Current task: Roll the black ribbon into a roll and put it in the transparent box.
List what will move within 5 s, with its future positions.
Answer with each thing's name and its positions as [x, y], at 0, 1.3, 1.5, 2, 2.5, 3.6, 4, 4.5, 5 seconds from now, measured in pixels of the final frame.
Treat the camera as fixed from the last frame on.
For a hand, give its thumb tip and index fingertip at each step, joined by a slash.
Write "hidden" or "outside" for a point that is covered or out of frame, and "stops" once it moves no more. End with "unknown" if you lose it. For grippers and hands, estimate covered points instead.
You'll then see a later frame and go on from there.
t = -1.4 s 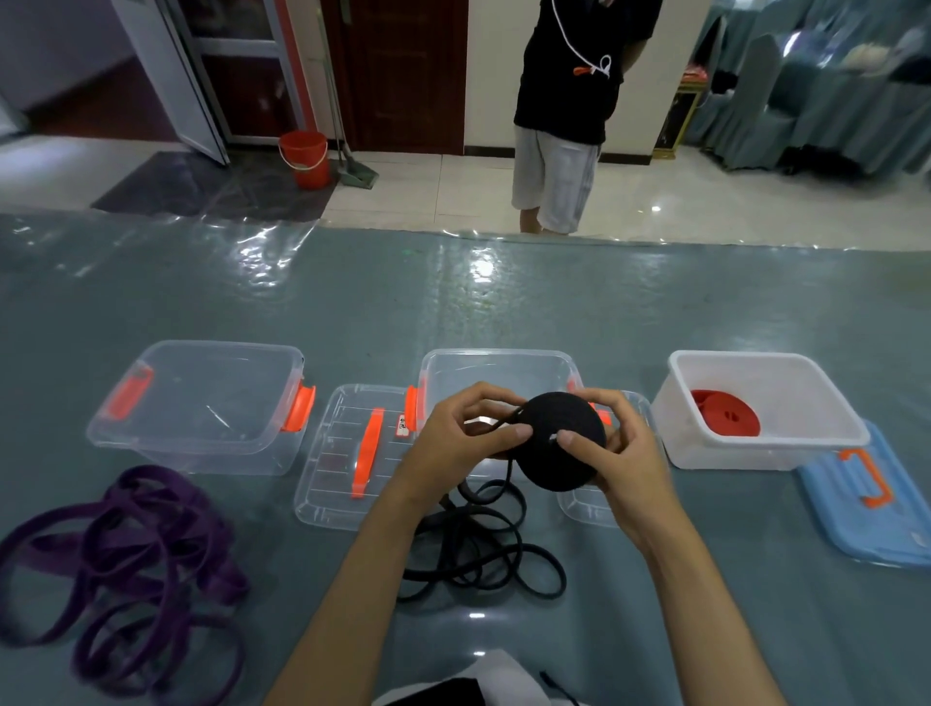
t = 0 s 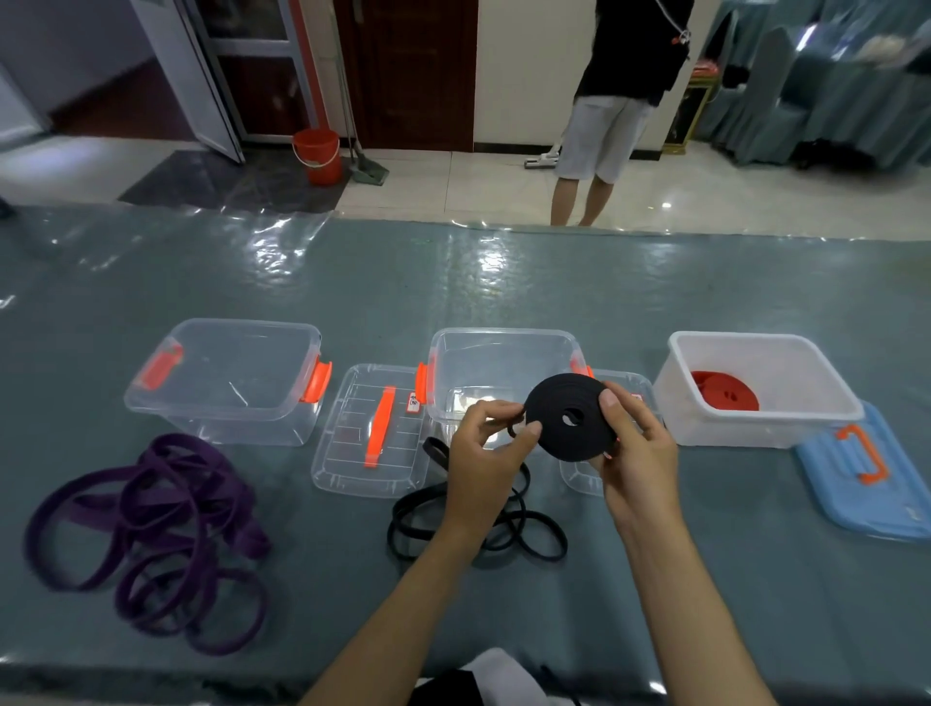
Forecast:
black ribbon: [570, 416] [514, 338] [511, 343] [515, 339] [507, 383] stops
black ribbon: [487, 521] [487, 521] [487, 521] [487, 521] [487, 521] [517, 446] [534, 437] [526, 423] [523, 391]
left hand: [534, 425]/[523, 415] [488, 389]/[483, 384] [483, 389]/[478, 389] [481, 377]/[479, 378] [433, 503]/[433, 482] [576, 416]/[568, 368] [569, 381]/[580, 364] [554, 353]/[568, 342] [542, 376]/[542, 353]
right hand: [601, 398]/[601, 386] [522, 401]/[528, 405] [514, 404]/[520, 410] [525, 384]/[526, 370] [544, 526]/[542, 495] [599, 341]/[611, 327] [607, 331]/[619, 306] [579, 315]/[582, 301] [559, 349]/[567, 331]

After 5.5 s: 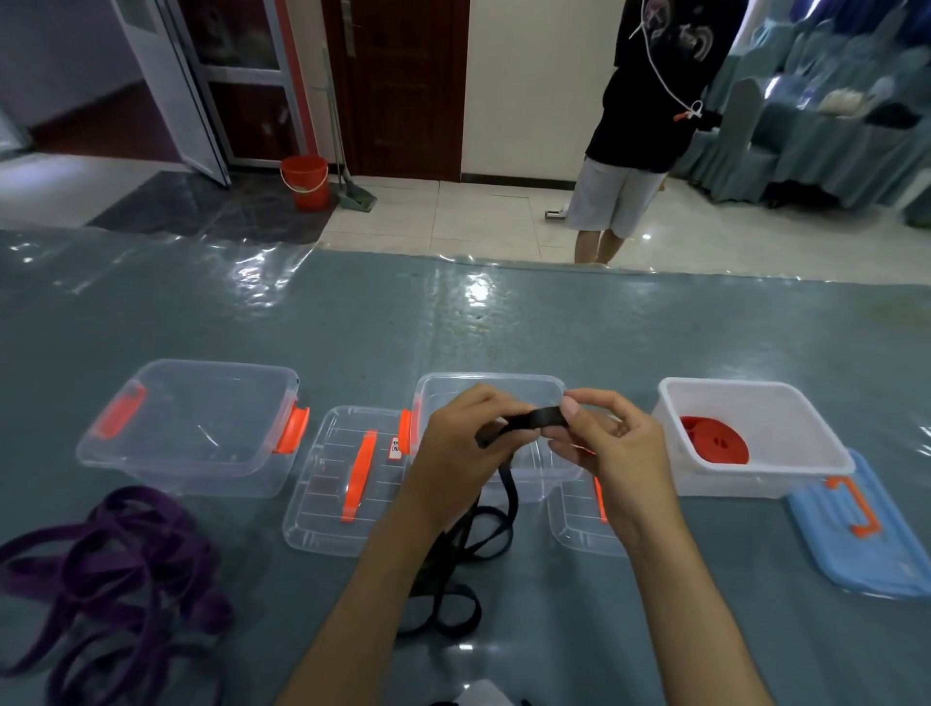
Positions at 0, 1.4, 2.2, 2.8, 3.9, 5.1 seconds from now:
black ribbon: [512, 451] [521, 425] [526, 421] [546, 392] [547, 397] [556, 380]
left hand: [528, 428]/[529, 405] [525, 415]/[525, 381] [527, 406]/[514, 397] [541, 408]/[534, 369] [542, 381]/[537, 357] [531, 384]/[528, 363]
right hand: [563, 403]/[563, 403] [550, 416]/[553, 404] [539, 416]/[556, 414] [567, 377]/[579, 352] [566, 385]/[581, 384] [579, 378]/[589, 361]

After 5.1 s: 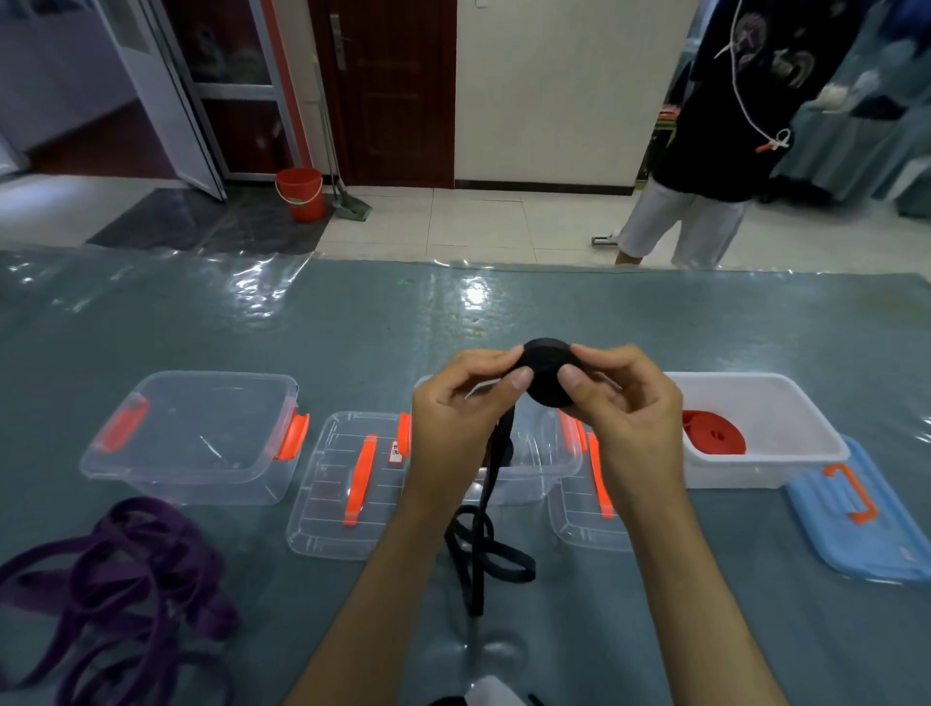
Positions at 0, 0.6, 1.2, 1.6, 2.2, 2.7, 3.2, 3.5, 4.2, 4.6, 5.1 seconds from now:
black ribbon: [545, 374] [539, 385] [548, 391] [535, 394] [552, 418] [546, 411] [549, 400] [566, 397] [566, 391] [552, 382] [553, 396]
left hand: [521, 379]/[518, 358] [526, 370]/[516, 352] [528, 379]/[519, 356] [519, 371]/[512, 358] [531, 406]/[531, 375] [525, 395]/[526, 362] [528, 402]/[521, 346] [532, 397]/[536, 357] [532, 388]/[531, 357] [514, 374]/[512, 337] [524, 377]/[503, 327]
right hand: [565, 370]/[574, 354] [561, 372]/[584, 371] [558, 388]/[591, 385] [548, 388]/[579, 371] [562, 404]/[592, 397] [551, 405]/[572, 375] [569, 396]/[596, 374] [587, 391]/[597, 358] [589, 391]/[598, 346] [572, 380]/[579, 326] [579, 386]/[593, 347]

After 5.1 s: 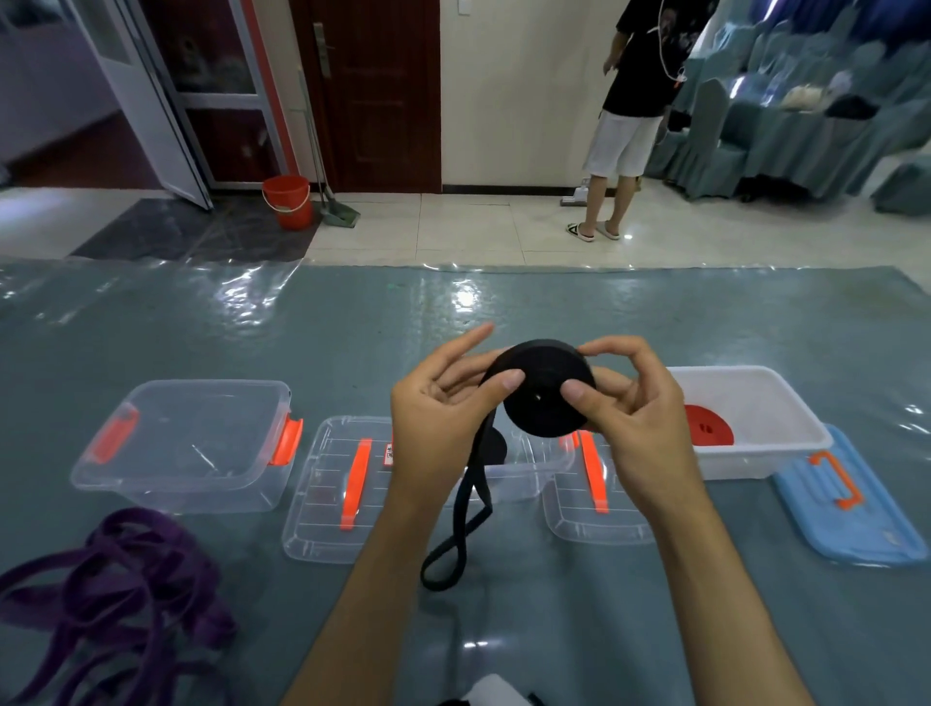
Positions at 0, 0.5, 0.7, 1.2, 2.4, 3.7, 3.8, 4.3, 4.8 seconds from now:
black ribbon: [543, 389] [518, 389] [519, 416] [531, 418] [539, 415] [525, 432] [533, 433] [536, 437] [526, 452]
left hand: [513, 371]/[492, 324] [493, 371]/[489, 349] [504, 388]/[504, 366] [517, 394]/[508, 371] [502, 400]/[507, 367] [500, 410]/[491, 383] [506, 417]/[499, 389] [502, 426]/[508, 381] [506, 421]/[500, 389]
right hand: [566, 378]/[579, 340] [533, 385]/[536, 337] [546, 379]/[550, 362] [544, 396]/[543, 343] [535, 407]/[554, 370] [547, 410]/[556, 389] [553, 395]/[552, 371] [536, 411]/[533, 379] [526, 430]/[520, 389]

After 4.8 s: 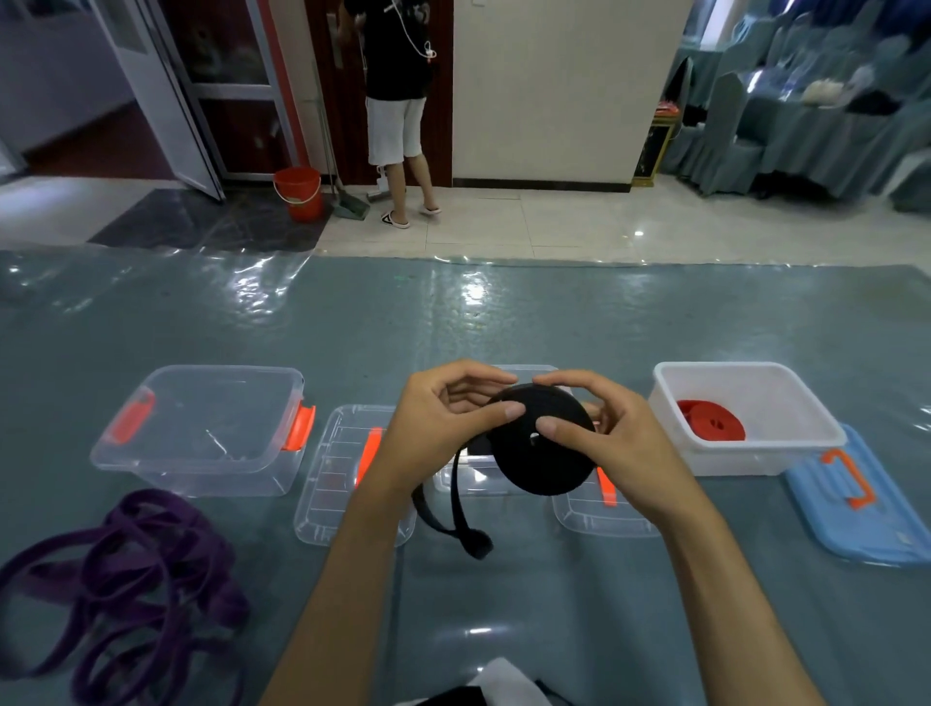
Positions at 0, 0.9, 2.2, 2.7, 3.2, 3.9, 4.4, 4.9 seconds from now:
black ribbon: [540, 438] [569, 433] [643, 466] [616, 456] [566, 449] [538, 438] [547, 441] [563, 533]
left hand: [520, 408]/[515, 376] [483, 435]/[485, 430] [480, 502]/[484, 495] [475, 502]/[470, 493] [520, 440]/[522, 411] [512, 409]/[508, 396] [517, 433]/[518, 401] [531, 500]/[533, 469]
right hand: [541, 416]/[535, 376] [567, 414]/[575, 375] [651, 445]/[665, 408] [615, 434]/[626, 400] [559, 440]/[552, 405] [546, 396]/[555, 392] [560, 423]/[556, 383] [560, 511]/[582, 475]

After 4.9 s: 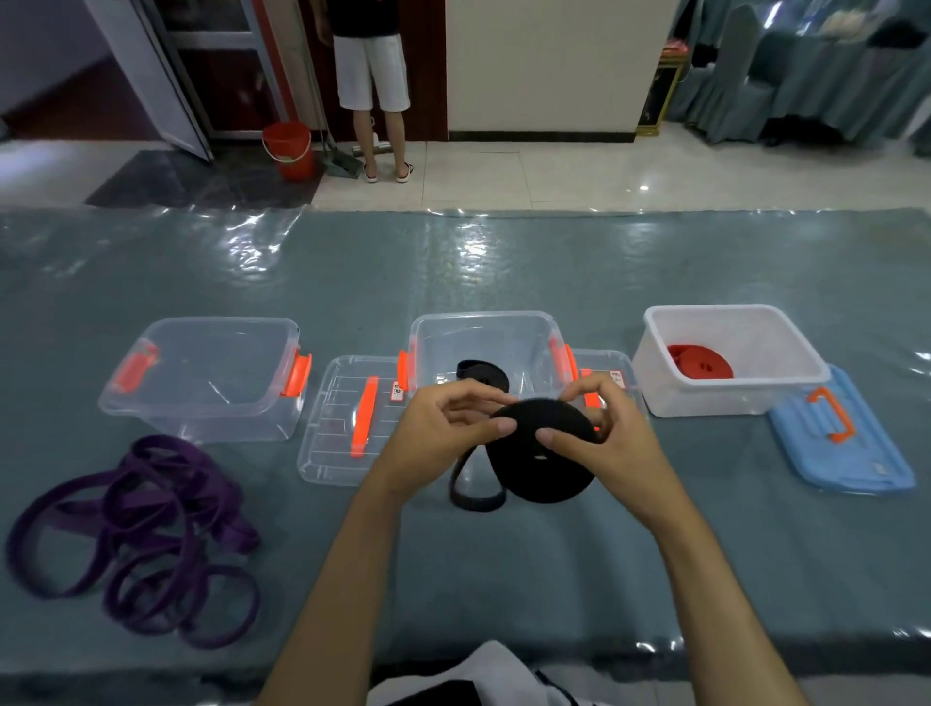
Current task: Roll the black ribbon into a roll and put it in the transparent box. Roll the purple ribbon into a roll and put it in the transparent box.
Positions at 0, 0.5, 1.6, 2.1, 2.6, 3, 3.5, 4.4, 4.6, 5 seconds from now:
black ribbon: [541, 451] [549, 493] [546, 410] [532, 370] [496, 378] [484, 394] [484, 379] stops
left hand: [512, 422]/[514, 394] [519, 456]/[507, 441] [504, 389]/[495, 395] [502, 365]/[489, 350] [473, 362]/[470, 344] [460, 373]/[468, 357] [463, 362]/[462, 352] [382, 549]/[380, 551] [331, 540]/[331, 543] [204, 497]/[209, 497]
right hand: [539, 432]/[560, 398] [536, 472]/[549, 420] [553, 382]/[565, 360] [539, 340]/[554, 332] [515, 355]/[518, 357] [493, 377]/[504, 379] [500, 368]/[500, 350] [495, 527]/[493, 511] [452, 522]/[450, 509] [316, 507]/[314, 493]

